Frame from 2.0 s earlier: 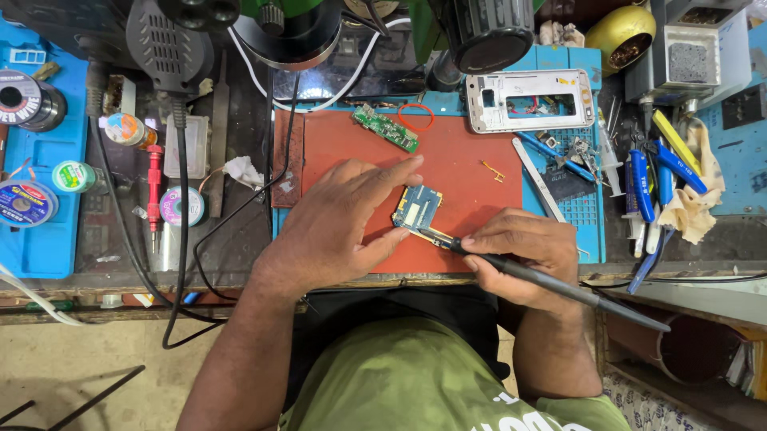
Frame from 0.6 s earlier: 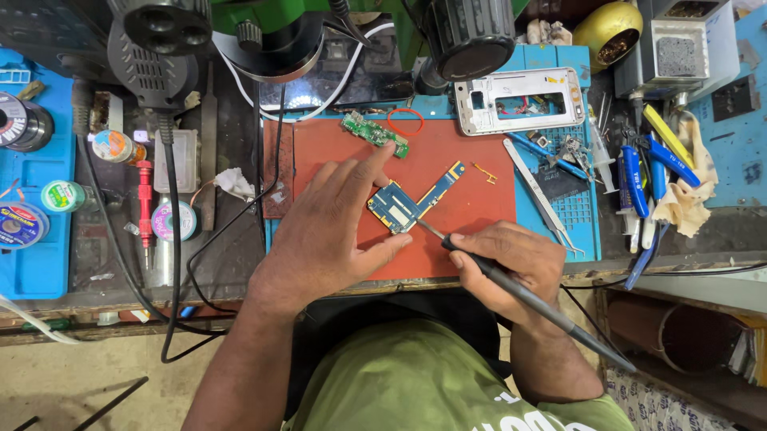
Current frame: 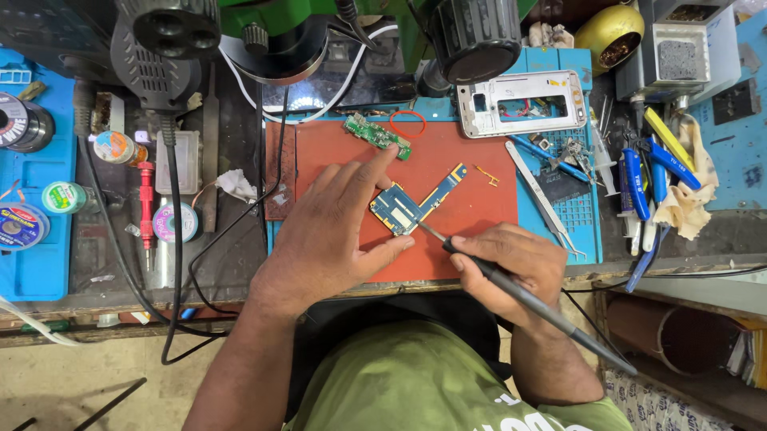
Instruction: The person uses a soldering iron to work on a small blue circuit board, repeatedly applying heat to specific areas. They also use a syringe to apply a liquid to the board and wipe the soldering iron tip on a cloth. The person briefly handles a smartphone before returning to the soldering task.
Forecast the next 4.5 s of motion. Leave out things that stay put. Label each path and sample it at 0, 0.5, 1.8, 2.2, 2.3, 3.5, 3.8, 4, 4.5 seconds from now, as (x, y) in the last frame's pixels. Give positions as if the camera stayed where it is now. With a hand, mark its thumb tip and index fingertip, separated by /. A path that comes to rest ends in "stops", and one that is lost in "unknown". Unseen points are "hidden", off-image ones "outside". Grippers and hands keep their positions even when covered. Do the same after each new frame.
black and grey soldering iron: (503, 281) (505, 280) (500, 280) (500, 287) (495, 280) (575, 289) (626, 275) (617, 285) (636, 316)
right hand: (457, 254)/(460, 235) (455, 253)/(459, 234) (452, 254)/(455, 232) (455, 261)/(460, 239) (451, 257)/(456, 235) (518, 278)/(556, 241) (605, 240)/(628, 222) (588, 242)/(614, 221) (602, 241)/(617, 227)

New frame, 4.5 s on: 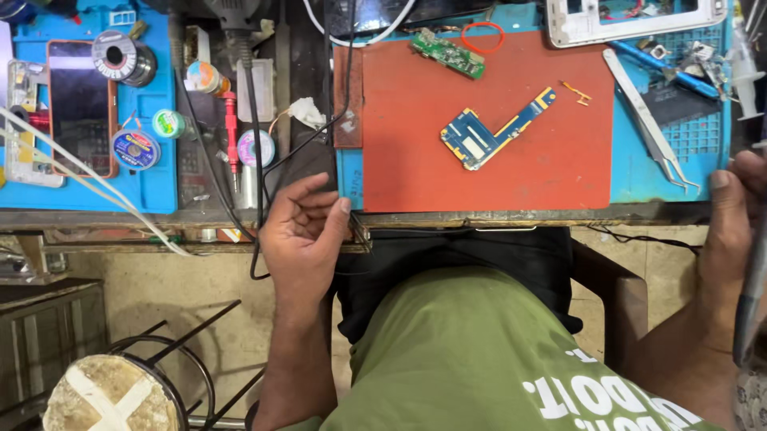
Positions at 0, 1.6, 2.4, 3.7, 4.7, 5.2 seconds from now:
black and grey soldering iron: (756, 269) (563, 192) (578, 210) (577, 210) (614, 196) (580, 214)
left hand: (344, 205)/(324, 179) (468, 158)/(489, 56) (445, 164)/(474, 50) (444, 164)/(469, 45) (453, 170)/(469, 46) (478, 183)/(468, 52)
right hand: (721, 179)/(747, 161) (516, 179)/(510, 159) (520, 189)/(525, 162) (520, 187)/(526, 161) (552, 170)/(554, 150) (528, 181)/(531, 157)

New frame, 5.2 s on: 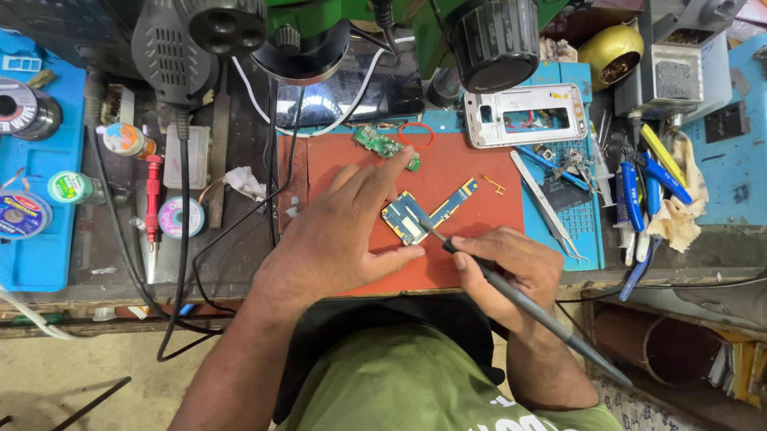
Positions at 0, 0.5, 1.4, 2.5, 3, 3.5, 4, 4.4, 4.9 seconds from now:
black and grey soldering iron: (502, 286) (502, 284) (500, 281) (490, 280) stops
right hand: (458, 255)/(460, 235) (456, 257)/(458, 236) (454, 257)/(456, 234) (450, 256)/(451, 233) (448, 255)/(451, 230) stops

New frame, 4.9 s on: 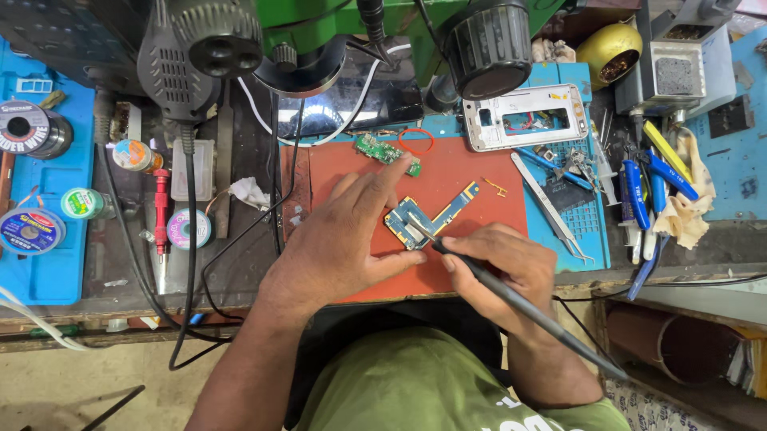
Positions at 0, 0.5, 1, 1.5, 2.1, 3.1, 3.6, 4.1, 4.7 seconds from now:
black and grey soldering iron: (491, 284) (484, 284) (484, 284) (484, 280) (482, 279) (477, 280) (477, 279) (480, 277) (544, 272)
right hand: (447, 260)/(452, 239) (442, 263)/(445, 241) (442, 262)/(444, 240) (440, 262)/(444, 238) (438, 258)/(442, 235) (435, 258)/(437, 233) (433, 256)/(436, 230) (433, 256)/(436, 227) (501, 250)/(495, 231)

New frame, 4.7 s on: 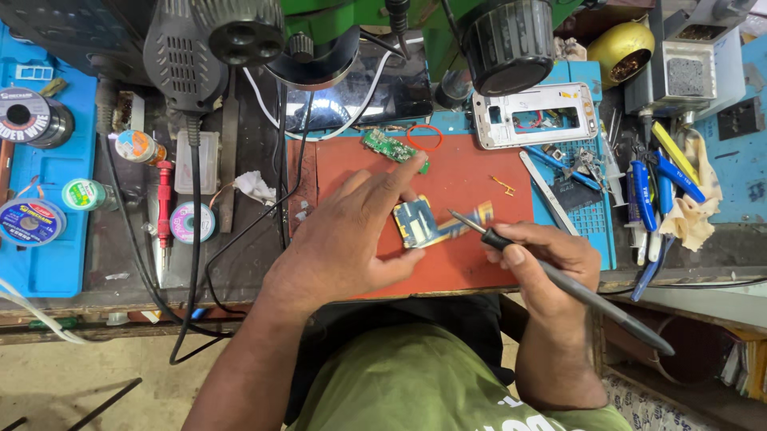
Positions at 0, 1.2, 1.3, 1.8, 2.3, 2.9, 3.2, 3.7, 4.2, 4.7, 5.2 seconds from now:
black and grey soldering iron: (550, 272) (514, 286) stops
blue L-shaped circuit board: (423, 224) (418, 244) (418, 244) (418, 244) (418, 243) (418, 243) (417, 243) (417, 243) (417, 236) stops
left hand: (417, 256)/(418, 150) (393, 262)/(422, 157) (394, 260)/(422, 158) (397, 261)/(424, 157) (395, 261)/(423, 156) (394, 262)/(424, 157) (394, 261)/(424, 158) (394, 262)/(424, 157) (393, 254)/(419, 153) stops
right hand: (508, 249)/(501, 230) (463, 266)/(463, 242) (462, 268)/(462, 244) (465, 265)/(464, 240) (467, 263)/(465, 237) (464, 263)/(465, 238) (467, 264)/(465, 239) (463, 267)/(463, 240) (468, 273)/(468, 249) stops

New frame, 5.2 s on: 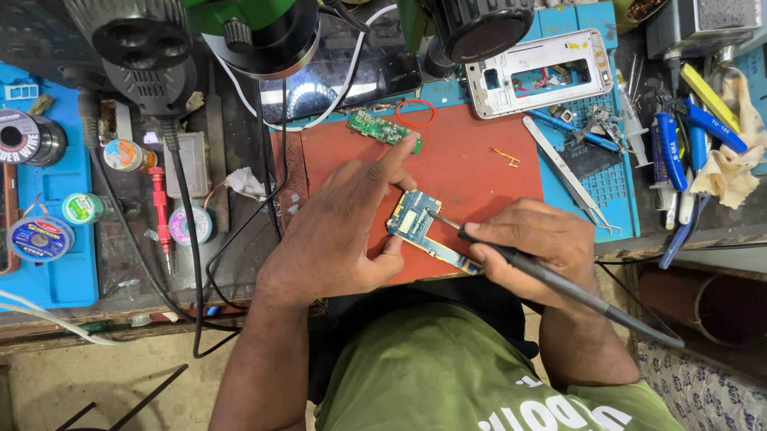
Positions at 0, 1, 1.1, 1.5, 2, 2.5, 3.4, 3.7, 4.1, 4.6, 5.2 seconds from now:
right hand: (476, 250)/(471, 226) (472, 254)/(467, 230) (472, 252)/(469, 228) (474, 252)/(469, 229) (474, 246)/(473, 223) (471, 257)/(469, 232) (477, 272)/(467, 255) (479, 271)/(468, 255) (481, 269)/(468, 255) (479, 267)/(465, 253) (479, 256)/(469, 244)

